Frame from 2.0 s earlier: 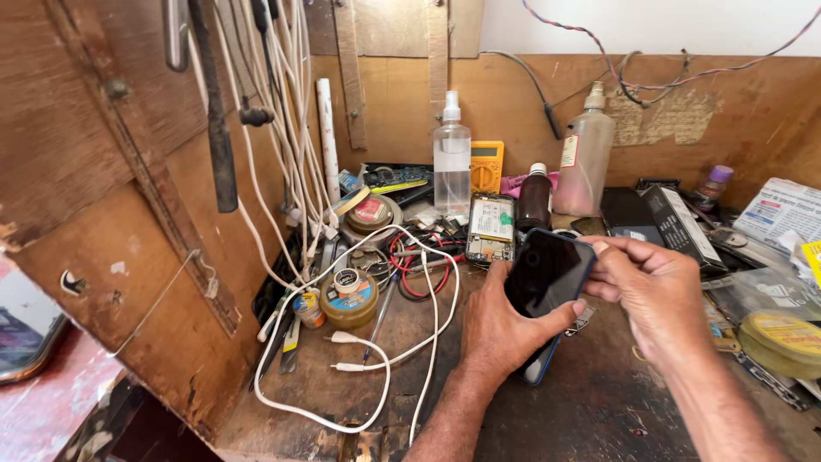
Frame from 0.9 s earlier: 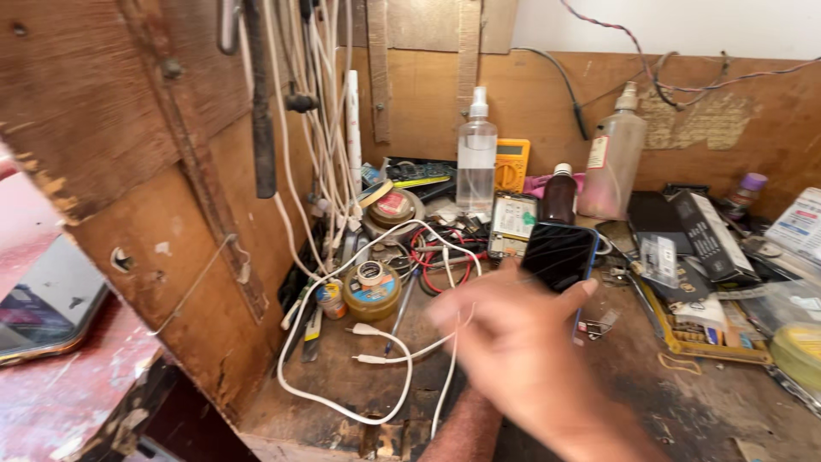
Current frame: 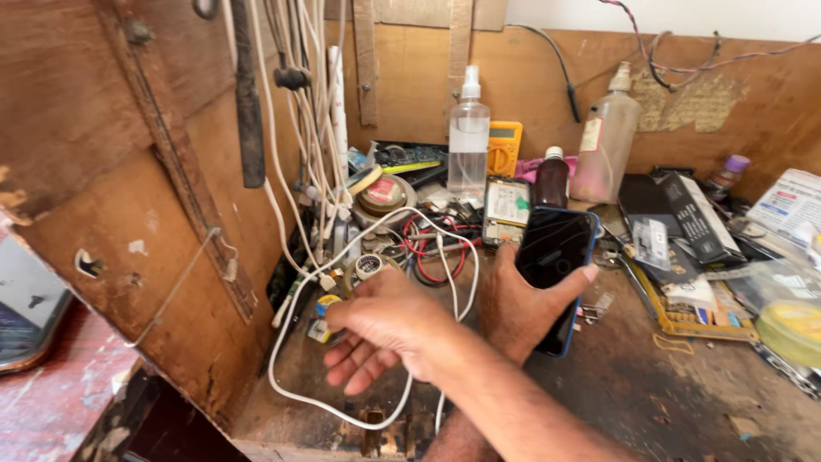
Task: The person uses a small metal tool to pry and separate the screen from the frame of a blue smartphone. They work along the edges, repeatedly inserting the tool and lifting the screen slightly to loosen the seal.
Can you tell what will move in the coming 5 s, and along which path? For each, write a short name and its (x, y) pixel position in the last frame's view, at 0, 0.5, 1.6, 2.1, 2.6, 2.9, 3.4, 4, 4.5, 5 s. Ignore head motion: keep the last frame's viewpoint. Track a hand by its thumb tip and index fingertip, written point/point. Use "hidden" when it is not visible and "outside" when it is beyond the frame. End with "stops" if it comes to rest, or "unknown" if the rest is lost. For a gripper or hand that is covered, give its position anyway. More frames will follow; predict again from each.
blue smartphone: (554, 267) (548, 239) (534, 249) (552, 251) (554, 254) (553, 253) (559, 254) (561, 252) (564, 254) (585, 257)
small metal blade tool with yellow band: (321, 331) (511, 256) (648, 323) (617, 249) (617, 242) (616, 242) (626, 238) (614, 227) (632, 235) (648, 228)
left hand: (592, 274)/(533, 262) (575, 275)/(518, 257) (579, 264)/(520, 236) (579, 277)/(518, 185) (578, 286)/(519, 191) (580, 284)/(521, 188) (578, 285)/(521, 190) (577, 284)/(526, 191) (585, 293)/(525, 208) (591, 292)/(560, 201)
right hand: (332, 322)/(338, 336) (546, 286)/(527, 266) (649, 324)/(645, 310) (614, 258)/(609, 241) (615, 248)/(614, 235) (611, 245)/(611, 233) (619, 237)/(621, 227) (615, 227)/(615, 223) (625, 237)/(626, 236) (643, 233)/(643, 218)

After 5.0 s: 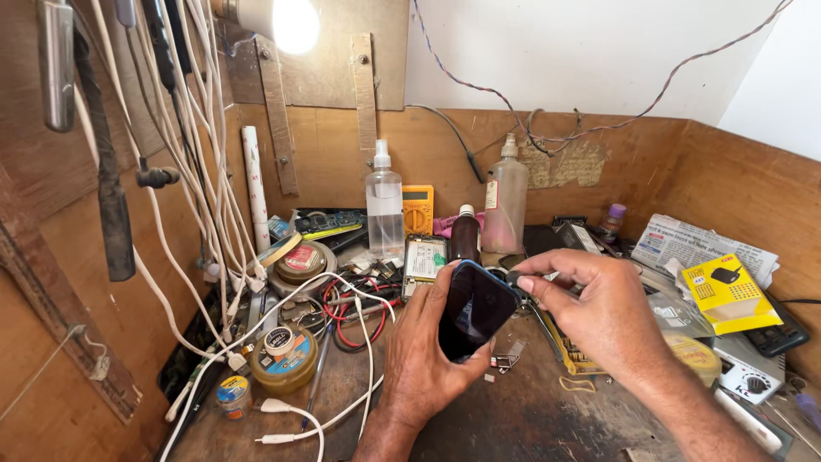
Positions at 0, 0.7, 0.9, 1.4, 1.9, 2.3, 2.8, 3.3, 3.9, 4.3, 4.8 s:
blue smartphone: (476, 309) (480, 309) (481, 310) (488, 312) (490, 312) (492, 312) (492, 311) (494, 312) (504, 318) (512, 332) (511, 338)
small metal blade tool with yellow band: (521, 280) (535, 284) (511, 274) (524, 286) (535, 296) (512, 269) (511, 268) (534, 274) (562, 282) (578, 286) (586, 316)
left hand: (486, 342)/(448, 259) (487, 347)/(453, 259) (488, 346)/(456, 259) (491, 348)/(463, 262) (491, 350)/(464, 261) (493, 351)/(467, 262) (492, 354)/(466, 263) (495, 353)/(471, 263) (500, 359)/(484, 269) (502, 374)/(494, 280) (504, 383)/(490, 283)
right hand: (521, 283)/(521, 269) (516, 281)/(515, 269) (515, 287)/(511, 273) (516, 277)/(515, 272) (520, 278)/(522, 273) (517, 268)/(519, 259) (514, 273)/(516, 261) (519, 272)/(519, 263) (523, 270)/(519, 266) (547, 268)/(550, 268) (530, 330)/(542, 334)

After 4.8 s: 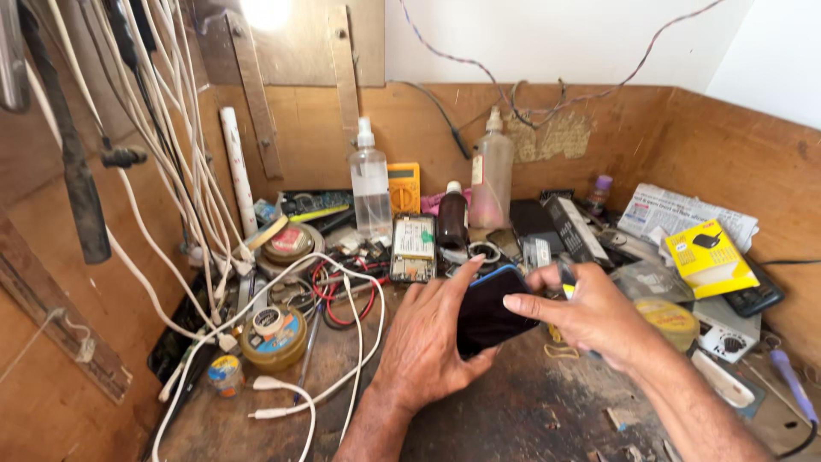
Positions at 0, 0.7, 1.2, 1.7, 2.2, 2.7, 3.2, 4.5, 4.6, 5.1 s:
blue smartphone: (494, 309) (440, 273) (415, 293) (406, 298) (407, 298) (409, 296) (415, 298) (407, 297) stops
small metal blade tool with yellow band: (567, 285) (542, 316) (510, 311) (483, 308) (479, 310) (490, 330) (494, 309) (482, 321) (484, 323) (486, 316)
left hand: (487, 353)/(470, 256) (433, 289)/(434, 270) (405, 268)/(393, 260) (402, 269)/(378, 261) (408, 269)/(375, 262) (416, 270)/(370, 268) (416, 268)/(393, 264) (409, 267)/(368, 275) stops
right hand: (513, 301)/(526, 305) (489, 288)/(491, 286) (527, 281)/(482, 292) (485, 316)/(485, 309) (474, 315)/(475, 307) (479, 319)/(482, 311) (492, 314)/(490, 304) (477, 317)/(478, 312) (478, 317)/(478, 313) (479, 313)/(480, 306)

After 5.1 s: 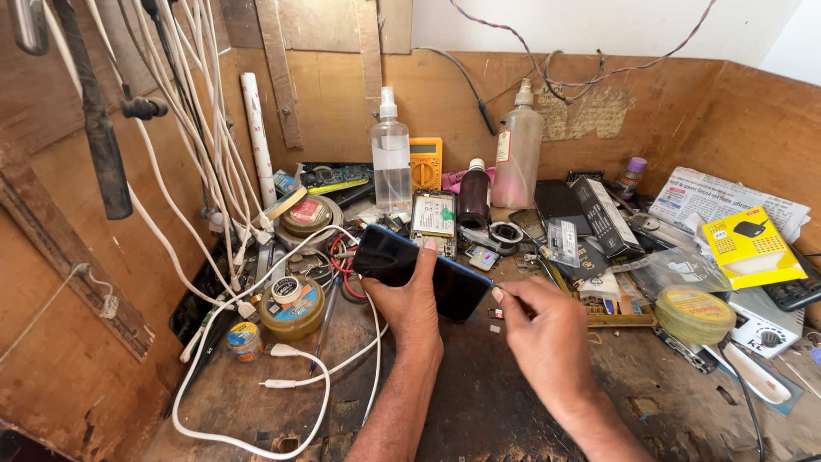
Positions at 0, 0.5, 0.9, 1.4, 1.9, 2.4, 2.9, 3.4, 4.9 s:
small metal blade tool with yellow band: (505, 296) (508, 295) (506, 295) (507, 292) (509, 295) (511, 298) (490, 301) (505, 305) (457, 265)
left hand: (430, 245)/(385, 250) (431, 248)/(381, 245) (434, 247)/(387, 241) (437, 244)/(389, 240) (441, 244)/(399, 240) (450, 248)/(406, 238) (421, 241)/(402, 243) (424, 238)/(403, 243) (424, 241)/(404, 251)
right hand: (498, 293)/(499, 286) (502, 294)/(502, 285) (500, 296)/(499, 287) (501, 294)/(501, 293) (500, 291)/(499, 283) (501, 292)/(502, 282) (497, 307)/(499, 299) (508, 303)/(513, 299) (456, 271)/(456, 263)

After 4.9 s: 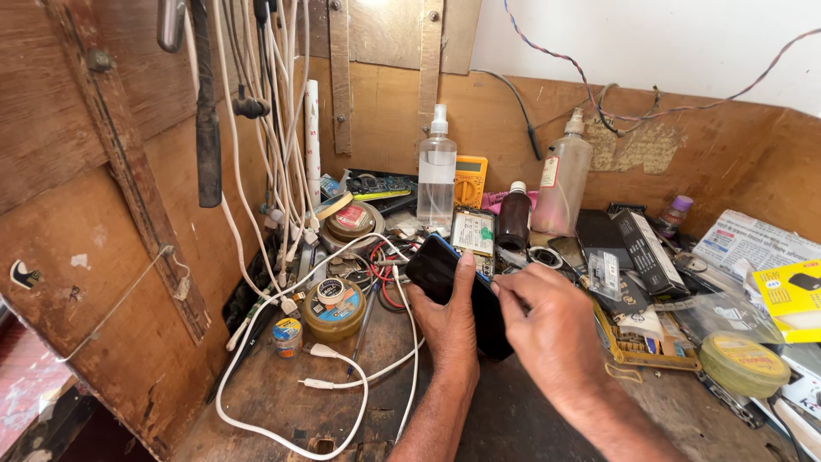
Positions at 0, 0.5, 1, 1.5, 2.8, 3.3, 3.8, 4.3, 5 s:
blue smartphone: (462, 294) (477, 297) (482, 297) (482, 298) (501, 293) stops
small metal blade tool with yellow band: (503, 285) (513, 285) hidden hidden hidden (597, 350) stops
left hand: (467, 258)/(442, 265) (488, 266)/(451, 258) (483, 269)/(458, 252) (479, 266)/(466, 254) (534, 300)/(445, 248) (541, 301)/(449, 241) (539, 304)/(453, 241) (537, 306)/(455, 246) (539, 305)/(463, 251)
right hand: (499, 291)/(500, 283) (512, 289)/(517, 278) (566, 317)/(568, 306) (534, 342)/(529, 310) (542, 274)/(530, 256) (515, 258)/(509, 243) (518, 259)/(510, 245) (515, 248)/(514, 244) (510, 244)/(503, 226)

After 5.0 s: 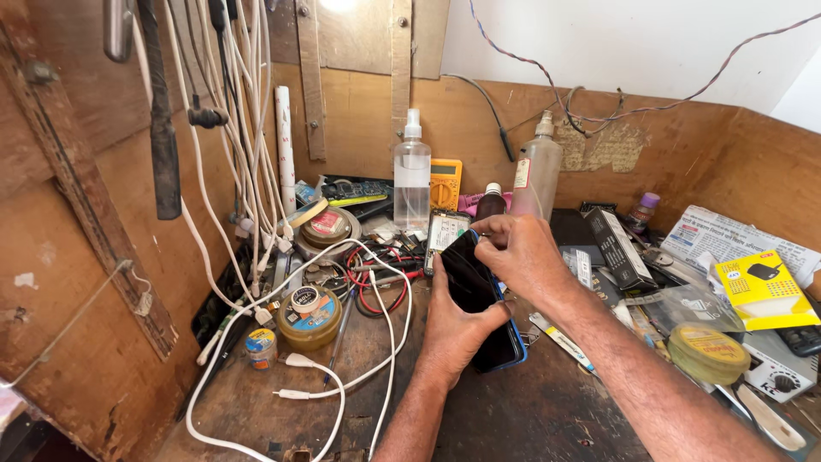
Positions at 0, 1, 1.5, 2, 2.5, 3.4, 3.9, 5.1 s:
blue smartphone: (481, 298) (483, 303) (466, 293) (478, 290) (482, 294) (500, 313) (503, 313) (506, 300)
left hand: (512, 305)/(438, 254) (508, 306)/(479, 253) (477, 296)/(460, 254) (488, 301)/(462, 254) (491, 305)/(470, 258) (506, 312)/(471, 258) (511, 309)/(470, 261) (523, 330)/(493, 229)
right hand: (483, 245)/(476, 228) (495, 239)/(489, 246) (500, 334)/(478, 322) (497, 341)/(498, 312) (505, 349)/(500, 320) (526, 340)/(507, 327) (531, 332)/(512, 327) (541, 252)/(528, 240)

